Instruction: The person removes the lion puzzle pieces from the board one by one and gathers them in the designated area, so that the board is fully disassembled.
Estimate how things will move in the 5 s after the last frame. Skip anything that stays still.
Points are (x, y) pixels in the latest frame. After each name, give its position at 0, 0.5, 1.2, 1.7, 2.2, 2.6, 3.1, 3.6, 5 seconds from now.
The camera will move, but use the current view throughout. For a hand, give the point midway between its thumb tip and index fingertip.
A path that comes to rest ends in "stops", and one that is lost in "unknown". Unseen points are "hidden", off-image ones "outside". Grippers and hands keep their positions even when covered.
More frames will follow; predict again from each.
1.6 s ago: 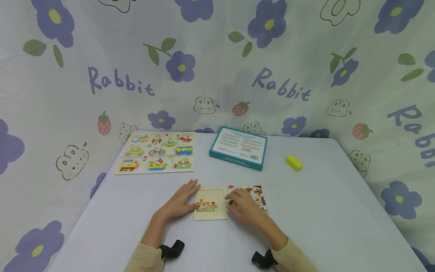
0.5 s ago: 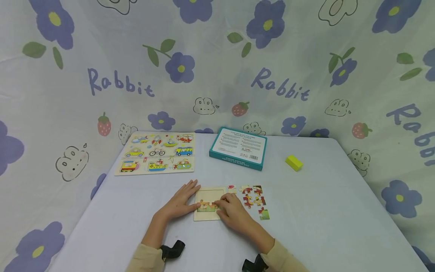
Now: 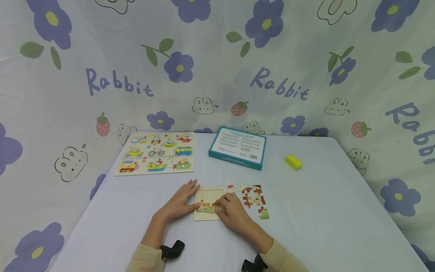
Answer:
orange and green jigsaw piece with red tips: (211, 208) (210, 209) (210, 212) (210, 211) (209, 212) (210, 213) (219, 212) (233, 208) (248, 215)
right hand: (211, 211) (211, 211) (207, 213) (206, 214) (206, 214) (207, 213) (217, 212) (231, 208) (247, 214)

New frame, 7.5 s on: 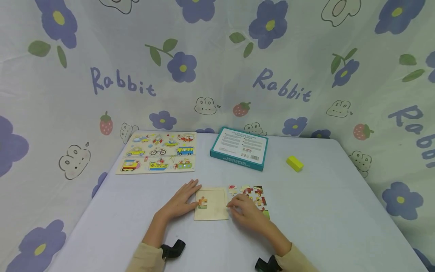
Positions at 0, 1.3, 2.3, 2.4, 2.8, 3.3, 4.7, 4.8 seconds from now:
orange and green corner jigsaw piece: (203, 203) (204, 203) (205, 205) (205, 207) (206, 209) (216, 205) (235, 213) (235, 213)
right hand: (225, 212) (199, 205) (198, 208) (198, 208) (199, 207) (210, 200) (229, 210) (228, 210)

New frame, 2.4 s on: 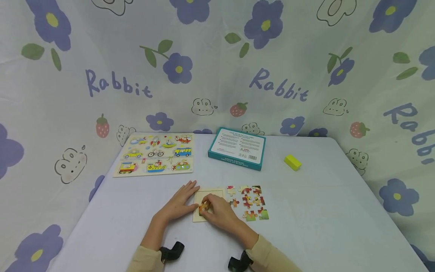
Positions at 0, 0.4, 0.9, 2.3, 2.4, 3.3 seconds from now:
orange and green corner jigsaw piece: (203, 209) (204, 210) (214, 206) (234, 213) stops
right hand: (196, 209) (197, 208) (208, 201) (227, 210) stops

